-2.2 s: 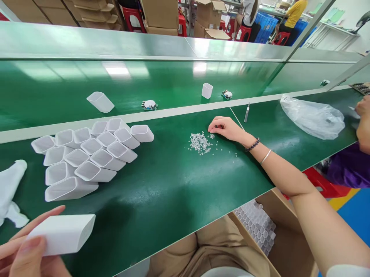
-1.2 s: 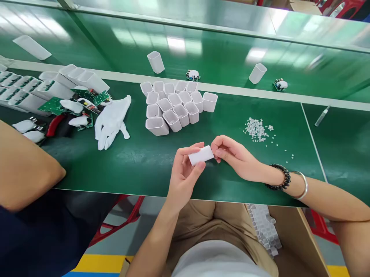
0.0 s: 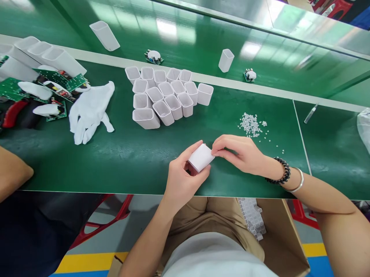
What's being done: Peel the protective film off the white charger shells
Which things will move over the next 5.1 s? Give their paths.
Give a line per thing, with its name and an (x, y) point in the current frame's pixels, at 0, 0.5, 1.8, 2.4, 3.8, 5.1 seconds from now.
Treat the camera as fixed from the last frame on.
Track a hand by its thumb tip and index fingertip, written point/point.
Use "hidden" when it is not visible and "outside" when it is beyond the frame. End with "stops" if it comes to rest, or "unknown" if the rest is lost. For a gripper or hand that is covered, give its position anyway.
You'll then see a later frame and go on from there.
white charger shell: (201, 158) (205, 158) (203, 160) (243, 131) (239, 42) (239, 42)
white charger shell: (146, 119) (146, 119) (146, 119) (146, 119) hidden (203, 154)
left hand: (211, 166)/(204, 143) (205, 166)/(207, 144) (207, 166)/(205, 151) (201, 161)/(169, 122) unknown
right hand: (216, 151)/(214, 157) (214, 154)/(216, 159) (212, 164)/(215, 168) (234, 130)/(229, 115) (269, 130)/(266, 133) (218, 144)/(220, 147)

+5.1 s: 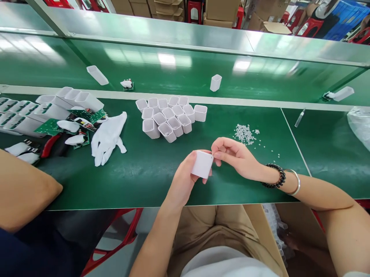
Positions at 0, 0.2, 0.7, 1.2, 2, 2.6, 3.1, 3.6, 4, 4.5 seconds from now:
white charger shell: (202, 164) (204, 164) (208, 167) (210, 166) (209, 170) (207, 176) (204, 177) (199, 184) (206, 188) (206, 190)
left hand: (199, 149)/(209, 153) (207, 153)/(205, 152) (212, 154)/(209, 160) (212, 152)/(214, 163) (211, 155)/(214, 167) (210, 157)/(212, 171) (227, 178)/(211, 165) (224, 191)/(201, 167) (229, 189)/(211, 169) (226, 193)/(212, 170)
right hand: (213, 154)/(215, 156) (217, 155)/(217, 161) (223, 158)/(218, 165) (223, 157)/(218, 160) (228, 160)/(217, 161) (216, 182)/(214, 170) (225, 186)/(220, 187) (232, 189)/(225, 185) (235, 187)/(233, 197) (234, 189)/(235, 201)

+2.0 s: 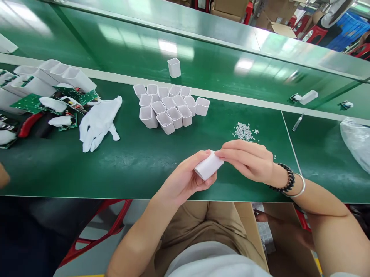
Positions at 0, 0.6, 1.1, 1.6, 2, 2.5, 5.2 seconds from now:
white charger shell: (209, 165) (208, 173) (205, 173) (201, 177) (200, 183) (196, 187) (221, 208)
left hand: (211, 151)/(213, 163) (212, 153)/(211, 167) (229, 176)/(211, 161) (224, 188)/(204, 162) (229, 187)/(213, 164) (224, 190)/(213, 166) unknown
right hand: (229, 157)/(218, 157) (216, 179)/(216, 166) (224, 183)/(219, 184) (233, 187)/(225, 182) (236, 185)/(232, 194) (234, 186)/(233, 199) (221, 209)/(230, 205)

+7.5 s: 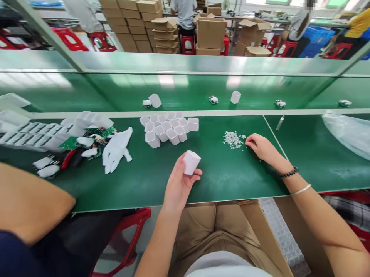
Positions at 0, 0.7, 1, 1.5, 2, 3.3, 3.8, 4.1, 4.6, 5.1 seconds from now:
white charger shell: (191, 162) (196, 172) (196, 173) (200, 177) (203, 177) (204, 178) stops
left hand: (187, 160)/(191, 153) (203, 174)/(200, 169) (205, 176)/(200, 169) (204, 182)/(201, 164) (208, 182)/(207, 166) (209, 182)/(207, 170) (211, 183)/(206, 172) (214, 181)/(207, 177) (213, 180)/(206, 174) (213, 182)/(210, 171)
right hand: (247, 142)/(248, 145) (211, 164)/(204, 141) (212, 165)/(196, 155) (209, 172)/(212, 172) (214, 173)/(216, 177) (212, 176)/(218, 178) (213, 180)/(217, 182) stops

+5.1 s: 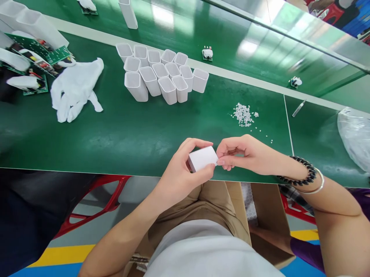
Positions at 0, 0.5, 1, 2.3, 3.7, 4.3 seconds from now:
white charger shell: (203, 159) (200, 158) (197, 156) (197, 154) (195, 156) (198, 175)
left hand: (215, 164)/(212, 149) (212, 164)/(209, 150) (208, 162)/(205, 148) (210, 158)/(206, 146) (203, 160)/(204, 142) (206, 178)/(211, 161)
right hand: (218, 165)/(222, 165) (214, 164)/(218, 164) (210, 159)/(215, 162) (211, 156)/(216, 160) (213, 158)/(213, 164) (218, 179)/(217, 187)

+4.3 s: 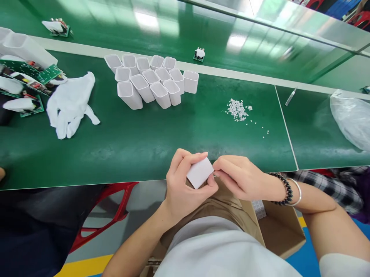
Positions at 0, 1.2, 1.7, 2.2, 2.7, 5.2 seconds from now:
white charger shell: (200, 172) (217, 182) (218, 183) (218, 183) (218, 183) (254, 63)
left hand: (208, 175)/(210, 158) (211, 177)/(217, 181) (213, 176)/(220, 181) (211, 176)/(218, 183) (210, 176)/(217, 178) unknown
right hand: (219, 174)/(220, 182) (212, 187)/(220, 183) (211, 185)/(221, 185) (211, 185)/(226, 187) (211, 184)/(227, 187) (249, 72)/(258, 54)

